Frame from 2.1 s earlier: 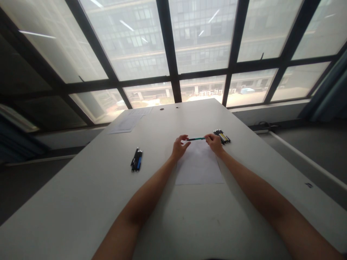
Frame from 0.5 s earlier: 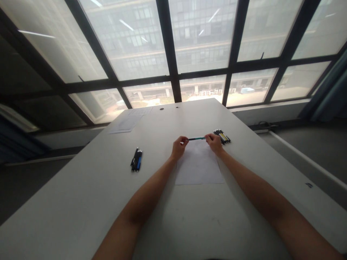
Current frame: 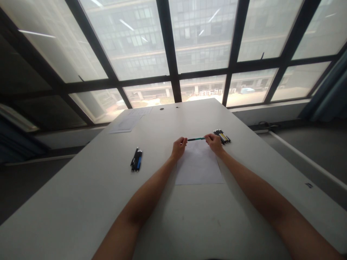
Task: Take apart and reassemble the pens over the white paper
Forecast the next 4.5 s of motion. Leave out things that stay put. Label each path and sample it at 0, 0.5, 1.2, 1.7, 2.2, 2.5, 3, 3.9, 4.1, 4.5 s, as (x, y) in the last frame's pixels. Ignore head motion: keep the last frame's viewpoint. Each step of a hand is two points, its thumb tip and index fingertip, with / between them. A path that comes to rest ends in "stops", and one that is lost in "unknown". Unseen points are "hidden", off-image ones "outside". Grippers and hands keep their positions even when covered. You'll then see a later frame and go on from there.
teal pen barrel with black grip: (197, 139) (198, 138) (201, 137) (202, 136) (203, 135) (204, 134) (201, 139) stops
thin ink refill: hidden (188, 139) (189, 137) (189, 137) (186, 134) (190, 135) (193, 136) (195, 143) stops
left hand: (187, 138)/(187, 144) (185, 137)/(186, 144) (185, 139)/(186, 137) (186, 139)/(186, 139) (181, 137)/(182, 138) (185, 138)/(185, 139) (188, 140)/(189, 141) (192, 144)/(192, 144) (193, 144)/(193, 145) (183, 138)/(185, 136)

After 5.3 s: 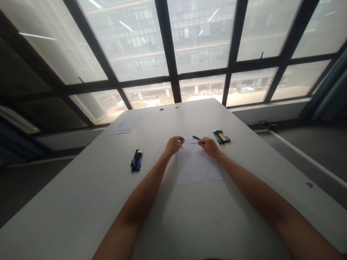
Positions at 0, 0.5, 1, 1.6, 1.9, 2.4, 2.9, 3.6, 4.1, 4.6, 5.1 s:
left hand: (184, 142)/(185, 141) (188, 145)/(188, 145) (185, 140)/(187, 139) (183, 139)/(184, 136) (189, 145)/(189, 143) (189, 147)/(190, 146) (188, 143)/(188, 144) (188, 142)/(189, 142) (191, 143)/(191, 143) (192, 144)/(192, 140) (182, 146)/(181, 145)
right hand: (199, 143)/(198, 145) (201, 142)/(199, 143) (203, 141)/(201, 141) (208, 137)/(206, 136) (202, 142)/(202, 143) (203, 143)/(203, 144) (204, 140)/(202, 141) (202, 141)/(200, 141) (199, 143)/(197, 142) (198, 145)/(196, 146) (198, 144)/(196, 145)

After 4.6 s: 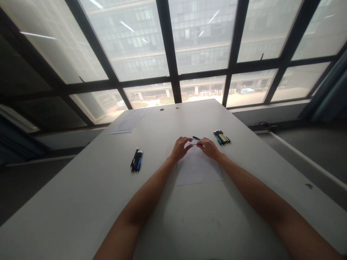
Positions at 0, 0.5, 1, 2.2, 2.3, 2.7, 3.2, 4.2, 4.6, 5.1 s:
thin ink refill: (195, 144) (194, 143) (193, 143) (193, 145) (194, 145) (193, 141) (188, 136) (190, 136) (188, 139) hidden
small pen tip cone: hidden (181, 146) (186, 141) (190, 145) (190, 145) hidden hidden hidden hidden hidden
left hand: (192, 144)/(192, 140) (182, 147)/(182, 145) (188, 141)/(186, 140) (191, 145)/(191, 144) (191, 147)/(192, 146) (187, 144)/(189, 145) (184, 140)/(185, 142) (184, 141)/(185, 142) (183, 141)/(184, 141) (188, 143)/(189, 143)
right hand: (198, 145)/(196, 147) (198, 144)/(196, 146) (198, 144)/(196, 145) (197, 145)/(196, 147) (198, 145)/(196, 147) (204, 137)/(201, 136) (202, 143)/(202, 142) (208, 137)/(206, 138) (206, 138)/(205, 139) (202, 141)/(200, 142)

